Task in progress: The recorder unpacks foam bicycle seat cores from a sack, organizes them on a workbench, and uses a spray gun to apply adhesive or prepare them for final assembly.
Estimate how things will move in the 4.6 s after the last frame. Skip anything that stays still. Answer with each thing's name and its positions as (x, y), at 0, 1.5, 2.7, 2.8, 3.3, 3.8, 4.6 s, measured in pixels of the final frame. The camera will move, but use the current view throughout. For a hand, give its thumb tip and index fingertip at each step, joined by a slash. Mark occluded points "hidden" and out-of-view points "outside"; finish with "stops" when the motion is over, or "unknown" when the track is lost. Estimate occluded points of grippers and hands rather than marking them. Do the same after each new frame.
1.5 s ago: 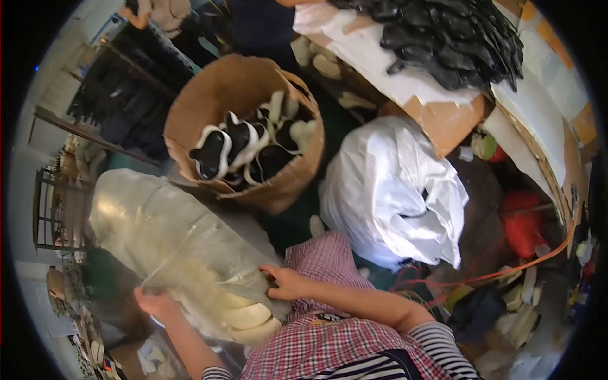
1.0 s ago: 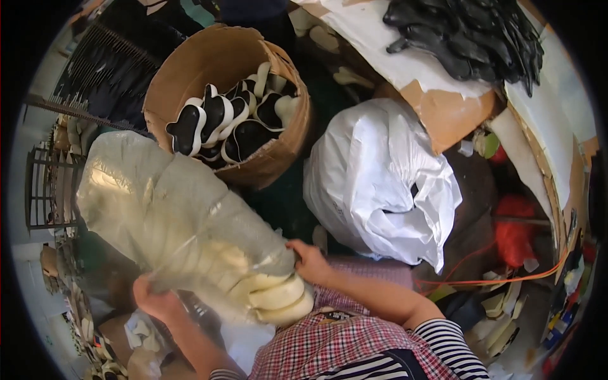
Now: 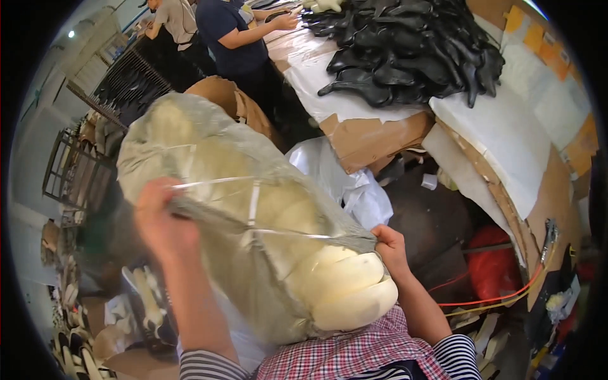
woven sack of foam seat cores: (249, 218) (332, 170) (381, 193) (386, 191) (383, 185) (351, 162) (347, 157)
yellow utility knife: hidden hidden hidden hidden (524, 144) (425, 173) (396, 156)
bunch of white plastic twine: (253, 209) (366, 171) hidden hidden (427, 162) (399, 128) (405, 99)
left hand: (164, 189)/(164, 189) (295, 145)/(287, 147) (381, 191)/(370, 184) (397, 187)/(388, 186) (383, 188)/(381, 188) (362, 169)/(360, 166) (356, 227)/(353, 226)
right hand: (375, 246)/(366, 239) (407, 227)/(404, 228) (559, 254)/(562, 252) (559, 238)/(561, 235) (526, 160)/(516, 148) (427, 178)/(423, 172) (398, 158)/(389, 158)

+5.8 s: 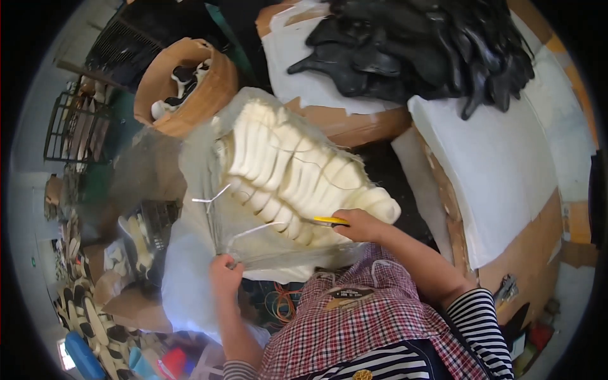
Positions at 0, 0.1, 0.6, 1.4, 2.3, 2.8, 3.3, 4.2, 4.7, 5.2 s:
woven sack of foam seat cores: (275, 185) (279, 187) (286, 199) (285, 198) (238, 156) (263, 157) (265, 153) (237, 178) (243, 178) (243, 213)
yellow utility knife: (326, 221) (362, 216) (389, 249) (518, 262) stops
bunch of white plastic twine: (233, 223) (233, 223) (233, 223) (233, 223) (119, 117) (204, 155) (203, 202) (208, 266) (187, 290) (229, 340)
left hand: (238, 265)/(229, 266) (237, 257)/(230, 258) (203, 279)/(199, 289) (201, 256)/(195, 263) (112, 193)/(114, 198) (195, 216)/(195, 218) (179, 186)/(174, 192) (213, 273)/(215, 269) (192, 293)/(198, 296) (225, 325)/(235, 331)
right hand: (336, 231)/(333, 224) (364, 223)/(363, 213) (380, 249)/(375, 240) (462, 217)/(465, 209) (328, 107)/(327, 111) (332, 124)/(328, 117) (326, 182)/(319, 177) (359, 179)/(359, 177) (198, 239)/(186, 214) (256, 211)/(234, 203)

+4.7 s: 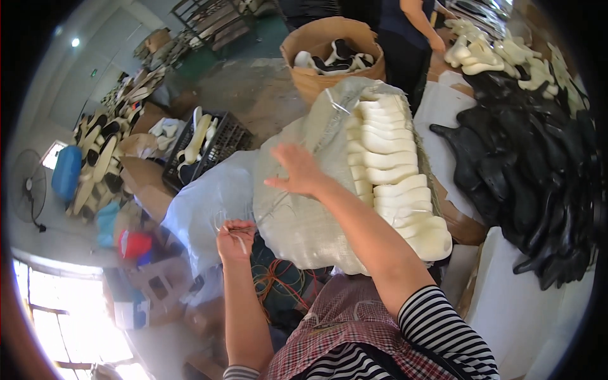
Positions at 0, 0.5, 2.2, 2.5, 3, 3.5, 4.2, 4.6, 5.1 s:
woven sack of foam seat cores: (342, 180) (315, 203) (343, 171) (340, 173) (340, 173) (340, 173) (340, 173) (340, 173) (357, 168)
yellow utility knife: outside outside outside outside outside (495, 359) (326, 175) (352, 197) (485, 152)
bunch of white plastic twine: (239, 233) (241, 281) (163, 152) (182, 155) (222, 160) (273, 169) (202, 165) (96, 188) (361, 188)
left hand: (220, 226)/(223, 233) (220, 270)/(224, 281) (173, 146)/(175, 146) (246, 148)/(248, 157) (299, 162)/(300, 156) (259, 173)/(264, 181) (198, 174)/(201, 188) (118, 174)/(119, 170) (365, 174)/(360, 185)
right hand: (268, 194)/(273, 167) (325, 210)/(315, 190) (430, 189)/(429, 184) (447, 242)/(447, 240) outside (493, 355)/(494, 350) (334, 202)/(339, 191) (352, 219)/(347, 212) (457, 184)/(450, 178)

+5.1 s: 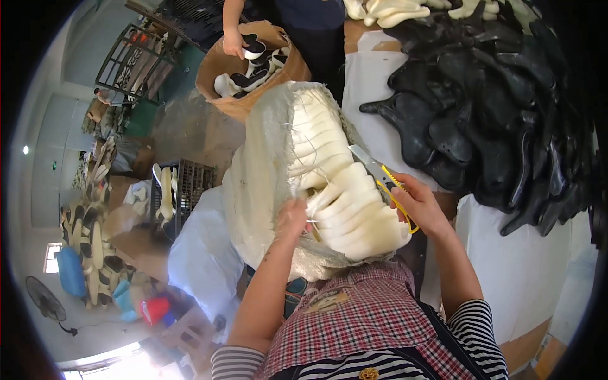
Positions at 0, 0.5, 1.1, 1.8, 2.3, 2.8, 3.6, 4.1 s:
woven sack of foam seat cores: (304, 185) (308, 188) (301, 191) (300, 200) stops
yellow utility knife: (388, 186) (386, 209) (356, 259) (406, 184) (344, 109) (349, 88) (361, 108) (267, 116)
bunch of white plastic twine: (306, 214) (288, 205) (181, 181) (302, 128) (199, 104) (300, 81) (276, 126) (228, 77)
left hand: (302, 200)/(304, 210) (297, 210)/(295, 212) (179, 182)/(184, 175) (294, 129)/(294, 130) (195, 101)/(200, 99) (290, 96)/(289, 97) (265, 118)/(261, 125) (223, 77)/(232, 91)
right hand: (393, 191)/(387, 182) (386, 213)/(383, 203) (350, 269)/(340, 260) (403, 209)/(398, 202) (349, 123)/(345, 126) (358, 99)/(354, 101) (365, 122)/(360, 122) (261, 112)/(260, 118)

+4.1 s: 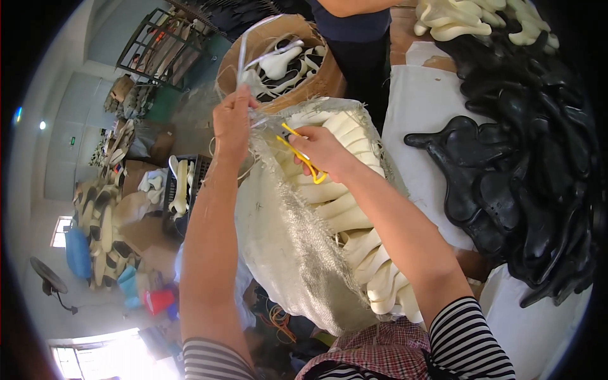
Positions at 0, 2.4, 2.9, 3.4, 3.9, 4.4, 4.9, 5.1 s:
bunch of white plastic twine: (249, 85) outside hidden hidden hidden hidden hidden hidden
left hand: (242, 86)/(253, 105) outside outside outside outside outside outside outside
right hand: (290, 138)/(288, 143) (301, 346)/(308, 341) (280, 333)/(282, 332) (294, 333)/(296, 332) outside outside outside outside

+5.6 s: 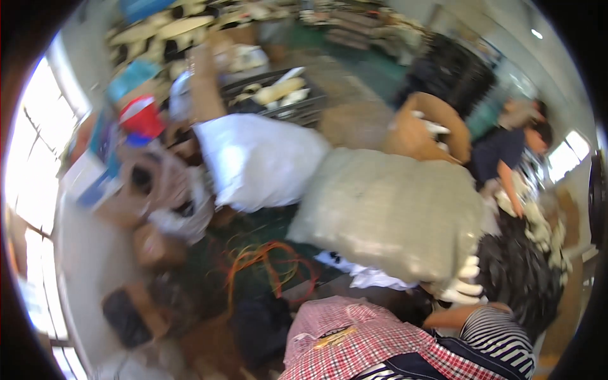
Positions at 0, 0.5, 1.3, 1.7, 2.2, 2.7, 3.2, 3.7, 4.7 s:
left hand: (288, 357)/(291, 358) (344, 340)/(344, 343) (336, 359)/(333, 362) (357, 342)/(353, 345) (427, 349)/(426, 345) (445, 326)/(444, 321) (469, 338)/(473, 328) (464, 344)/(473, 334) (451, 369)/(450, 368)
right hand: (431, 319)/(429, 319) (437, 353)/(436, 351) (440, 349)/(439, 351) (398, 356)/(395, 351) outside (464, 338)/(469, 328) (460, 365)/(458, 357) (456, 370)/(454, 369) (467, 375)/(462, 373)

